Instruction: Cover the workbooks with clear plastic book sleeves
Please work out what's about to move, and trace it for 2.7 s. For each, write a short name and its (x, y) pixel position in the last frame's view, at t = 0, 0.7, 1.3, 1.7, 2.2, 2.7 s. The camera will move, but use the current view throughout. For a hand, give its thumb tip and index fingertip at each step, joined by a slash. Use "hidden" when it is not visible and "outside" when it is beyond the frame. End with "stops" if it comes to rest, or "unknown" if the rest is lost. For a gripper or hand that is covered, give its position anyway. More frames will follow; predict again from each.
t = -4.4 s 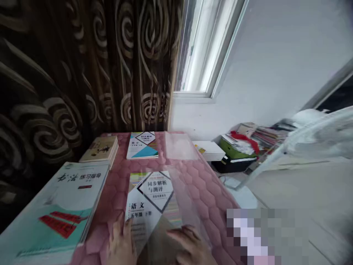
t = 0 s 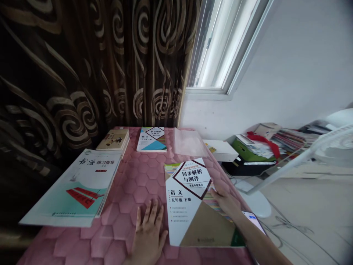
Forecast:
left hand: (158, 229)/(163, 206) (163, 234)/(165, 208) (164, 233)/(165, 209) (166, 238)/(164, 209) (156, 241)/(160, 209) (163, 241)/(168, 216)

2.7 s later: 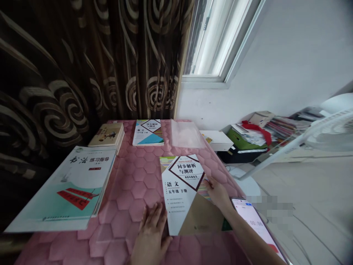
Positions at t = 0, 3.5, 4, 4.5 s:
white and tan Chinese workbook: (191, 194) (172, 217) (170, 212) (166, 218)
clear plastic book sleeve: (160, 221) (164, 181) stops
left hand: (163, 233)/(167, 210) (158, 206)/(165, 198) unknown

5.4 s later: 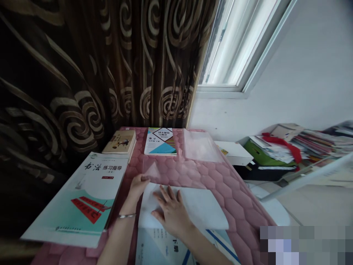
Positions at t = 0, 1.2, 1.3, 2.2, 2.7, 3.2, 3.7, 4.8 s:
white and tan Chinese workbook: (182, 230) (179, 222) (180, 222) (180, 221) (180, 222) (181, 223) (182, 222) (182, 228)
right hand: (152, 212)/(153, 194) (204, 185)/(206, 182) (204, 186)/(205, 184) (204, 179)/(204, 182) (206, 179)/(207, 182) (206, 181)/(205, 174) (207, 181)/(203, 179) (163, 211)/(161, 195)

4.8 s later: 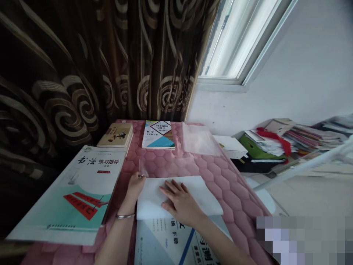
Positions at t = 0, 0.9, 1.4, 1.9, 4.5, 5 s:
white and tan Chinese workbook: (180, 219) (179, 216) (176, 212) (176, 213) (178, 213) (179, 214)
clear plastic book sleeve: (172, 177) (172, 172) (171, 169) (171, 170) stops
left hand: (143, 177)/(144, 177) (143, 173)/(144, 172) (141, 173)/(144, 173) (140, 175)/(142, 175) (154, 184)/(157, 179) (155, 182)/(156, 174)
right hand: (162, 205)/(160, 189) (161, 194)/(160, 182) (197, 176)/(198, 169) (198, 178)/(199, 176) (199, 176)/(204, 182) (199, 176)/(204, 182)

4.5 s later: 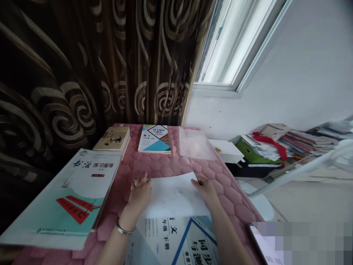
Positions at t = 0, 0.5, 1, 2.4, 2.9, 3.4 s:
left hand: (147, 188)/(151, 183) (149, 186)/(150, 178) (152, 183)/(153, 171) (151, 183)/(152, 170) stops
right hand: (192, 180)/(197, 186) (192, 180)/(197, 186) (195, 178)/(197, 184) (195, 172)/(194, 175) (192, 174)/(194, 176) (192, 173)/(196, 176)

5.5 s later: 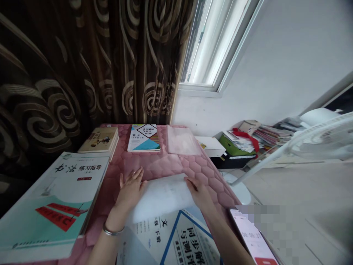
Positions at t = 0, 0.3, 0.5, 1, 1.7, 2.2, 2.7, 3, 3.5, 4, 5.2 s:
white and tan Chinese workbook: (167, 218) (167, 218) (165, 216) (163, 212) (160, 213) stops
clear plastic book sleeve: (157, 172) (157, 172) (155, 171) (154, 169) (153, 169) (157, 167) (160, 166) stops
left hand: (143, 181)/(144, 171) (144, 182)/(145, 172) (142, 183)/(144, 174) (139, 184)/(142, 174) (136, 182)/(140, 175) (126, 177)/(123, 175) (130, 177)/(128, 177) (130, 175)/(126, 180) (130, 174)/(128, 176) (130, 175)/(128, 173) (128, 176)/(126, 176)
right hand: (188, 182)/(185, 180) (183, 180)/(179, 180) (184, 180)/(180, 178) (181, 178)/(182, 181) (179, 172)/(182, 177) (188, 172)/(190, 177) (191, 175)/(193, 180) (193, 177)/(196, 180) (195, 179)/(196, 182) stops

